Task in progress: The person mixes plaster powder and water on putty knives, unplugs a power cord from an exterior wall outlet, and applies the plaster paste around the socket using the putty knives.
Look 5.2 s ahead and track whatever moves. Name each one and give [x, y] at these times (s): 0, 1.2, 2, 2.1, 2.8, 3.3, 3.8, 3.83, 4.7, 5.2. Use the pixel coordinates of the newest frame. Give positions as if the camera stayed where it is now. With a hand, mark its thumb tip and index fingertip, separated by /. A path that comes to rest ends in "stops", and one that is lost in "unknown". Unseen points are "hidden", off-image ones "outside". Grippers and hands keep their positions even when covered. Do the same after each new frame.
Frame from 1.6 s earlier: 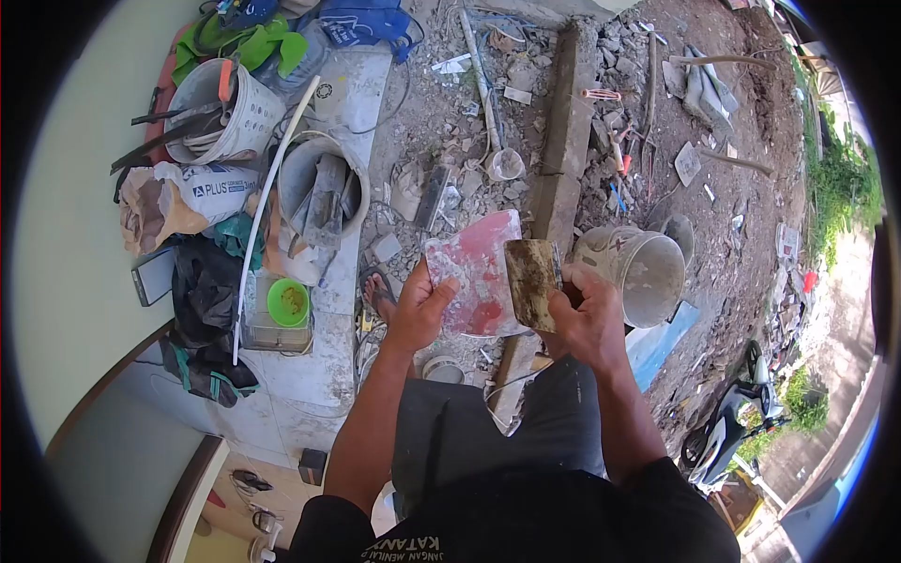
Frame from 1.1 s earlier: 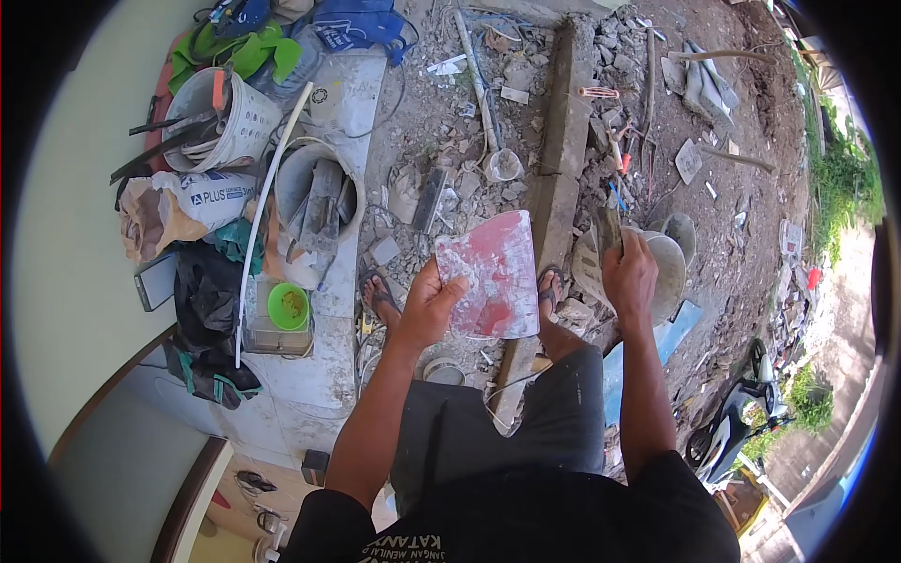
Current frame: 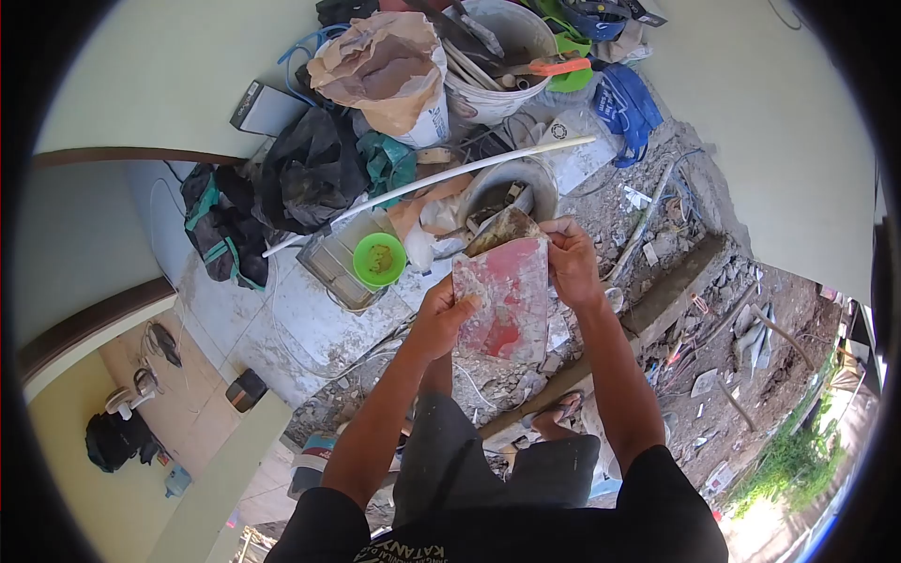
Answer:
red plastic putty scraper: [503, 298] [345, 236] [364, 198] [365, 195] [358, 188] [355, 185] [351, 181] stops
rusty metal putty scraper: [504, 229] [329, 199] [340, 159] [340, 156] [334, 152] [329, 151] [324, 146] stops
left hand: [476, 300]/[483, 279] [330, 248]/[338, 234] [349, 207]/[354, 193] [351, 205]/[356, 190] [347, 198]/[353, 182] [343, 196]/[346, 180] [340, 192]/[343, 176] [339, 191]/[342, 175] stops
right hand: [541, 236]/[545, 227] [401, 95]/[402, 89] [359, 153]/[367, 153] [355, 179]/[362, 176] [360, 189]/[361, 177] [353, 175]/[359, 166] [350, 168]/[351, 156] [352, 170]/[351, 158] [344, 164]/[345, 153] [343, 152]/[339, 142]

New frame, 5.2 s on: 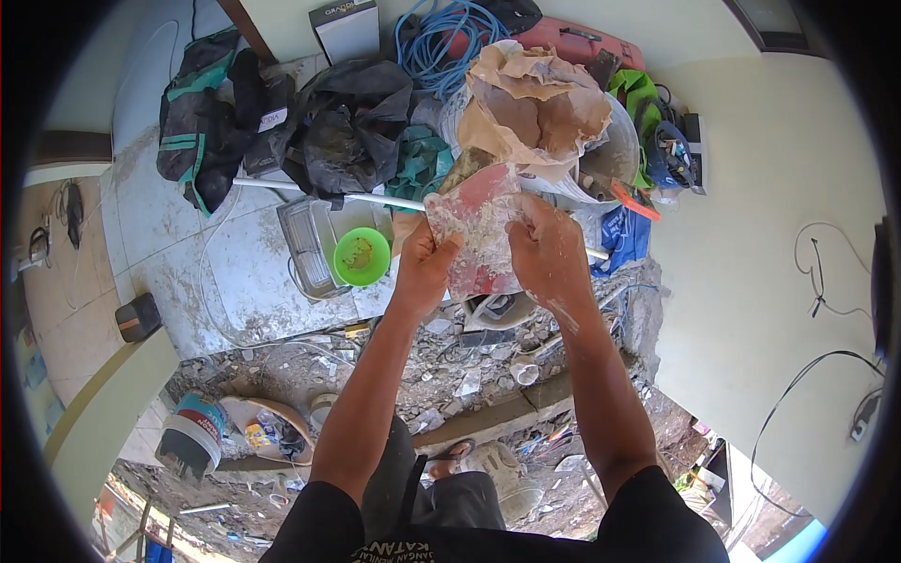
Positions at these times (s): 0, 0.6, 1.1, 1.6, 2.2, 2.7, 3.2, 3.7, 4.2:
red plastic putty scraper: [474, 231] [487, 238] [589, 365] [640, 492] [653, 511] [654, 516] stops
rusty metal putty scraper: [467, 162] [485, 172] [612, 301] [667, 456] [642, 538] [646, 534] [659, 542] [658, 543] [651, 547]
left hand: [461, 235]/[467, 213] [473, 245]/[481, 222] [571, 370]/[577, 343] [640, 490]/[647, 476] [655, 510]/[659, 500] [656, 516]/[660, 507] [651, 522]/[654, 518] [654, 521]/[656, 518] [657, 521]/[660, 515]
right hand: [517, 226]/[514, 206] [536, 242]/[528, 223] [633, 406]/[639, 397] [657, 466]/[652, 455] [643, 542]/[644, 537] [647, 539]/[642, 536] [654, 549]/[658, 544] [653, 553]/[655, 549] [651, 553]/[646, 549]

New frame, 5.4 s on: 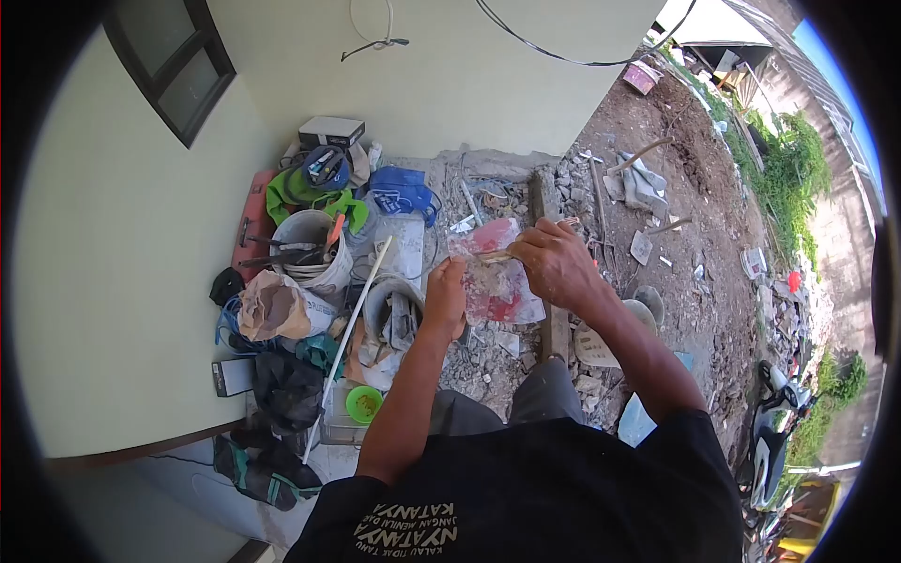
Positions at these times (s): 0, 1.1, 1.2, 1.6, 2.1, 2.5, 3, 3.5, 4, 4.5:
red plastic putty scraper: [497, 274] [541, 174] [556, 171] [566, 164] [566, 149] [537, 101] [500, 58] [507, 52] [512, 57] [509, 49]
rusty metal putty scraper: [496, 255] [575, 172] [576, 157] [585, 167] [578, 141] [544, 88] [528, 56] [534, 56] [521, 44] [537, 41]
left hand: [458, 256]/[476, 259] [532, 174]/[541, 181] [542, 166]/[551, 171] [547, 164]/[557, 169] [547, 138]/[555, 148] [520, 93]/[526, 104] [485, 55]/[489, 65] [499, 51]/[503, 61] [493, 50]/[496, 60] [492, 42]/[494, 52]
right hand: [528, 266]/[518, 259] [581, 171]/[584, 175] [587, 164]/[590, 163] [602, 173]/[594, 165] [595, 142]/[589, 137] [561, 95]/[556, 90] [536, 54]/[542, 58] [540, 55]/[542, 60] [538, 49]/[531, 42] [542, 41]/[546, 42]

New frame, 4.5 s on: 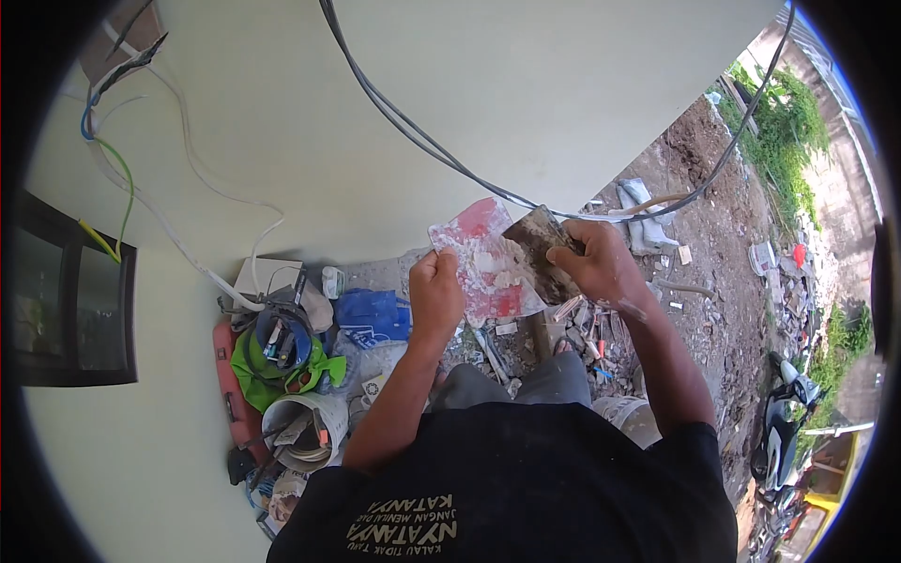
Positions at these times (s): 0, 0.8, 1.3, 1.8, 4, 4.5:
red plastic putty scraper: [483, 262] [492, 246] [468, 209] outside hidden [495, 20]
rusty metal putty scraper: [542, 253] [523, 277] [595, 164] [627, 8] hidden outside
left hand: [448, 248]/[455, 277] [483, 251]/[478, 273] [414, 184]/[437, 161] unknown
right hand: [556, 259]/[561, 252] [532, 268]/[524, 267] [610, 168]/[590, 152] [649, 12]/[634, 5] unknown

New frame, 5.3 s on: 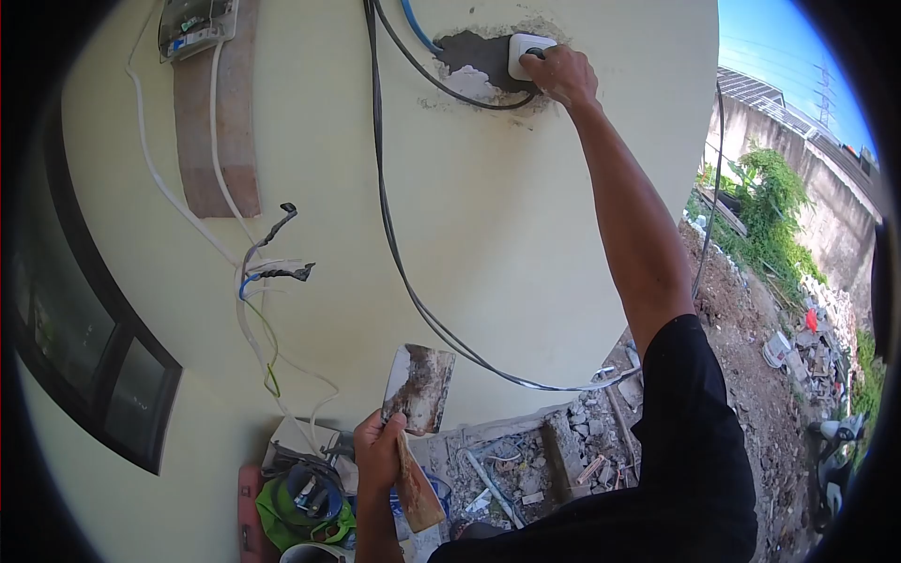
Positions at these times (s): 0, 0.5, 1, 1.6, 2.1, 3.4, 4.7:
red plastic putty scraper: [418, 490] [410, 453] [473, 74] [503, 90] [360, 215] [472, 416] [391, 499]
rusty metal putty scraper: [420, 388] [441, 329] [515, 14] [471, 27] [415, 48] [479, 99] [485, 96]
black power plug with cord: [535, 56] [532, 53] [518, 52] [454, 148] [410, 226] stops
left hand: [402, 415]/[413, 413] [411, 359]/[427, 348] [499, 30]/[523, 39] [513, 30]/[522, 32] [367, 83]/[389, 90] [453, 329]/[458, 331] [374, 451]/[384, 455]
right hand: [531, 65]/[545, 71] [521, 66]/[540, 60] [529, 62]/[543, 63] [531, 61]/[547, 69] [499, 146]/[525, 159] [504, 127]/[502, 116] [499, 115]/[495, 90]

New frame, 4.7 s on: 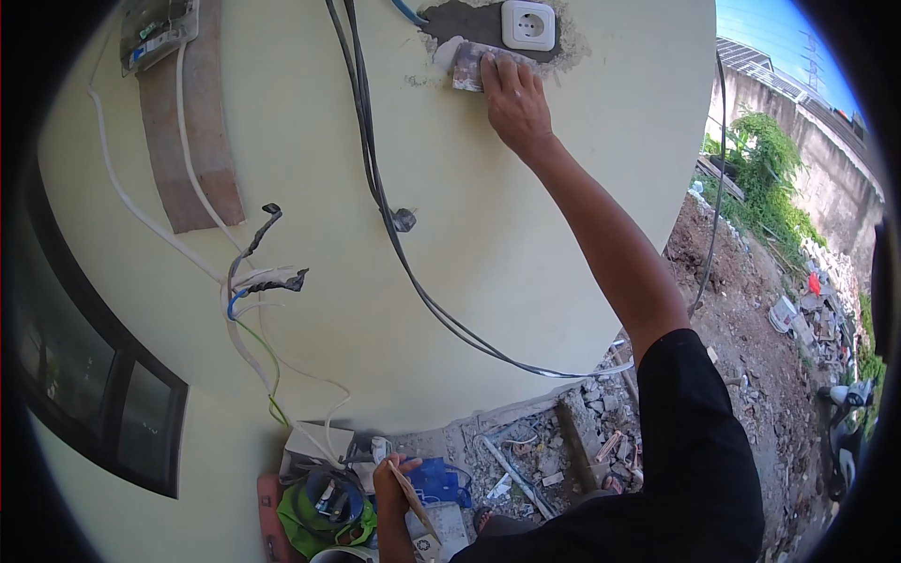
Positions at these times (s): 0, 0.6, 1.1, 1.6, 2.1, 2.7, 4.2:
red plastic putty scraper: [414, 502] [412, 509] [412, 484] [424, 491] [423, 491] [419, 496] [424, 499]
rusty metal putty scraper: [479, 68] [482, 46] [517, 90] [522, 101] [516, 59] [454, 54] [478, 58]
left hand: [392, 454]/[403, 457] [387, 461]/[399, 466] [379, 465]/[399, 465] [399, 479]/[418, 479] [403, 477]/[417, 473] [391, 479]/[413, 472] [401, 484]/[422, 479]
right hand: [495, 87]/[489, 60] [476, 77]/[482, 71] [532, 103]/[524, 80] [536, 115]/[527, 90] [515, 92]/[520, 82] [466, 84]/[469, 74] [480, 90]/[482, 79]

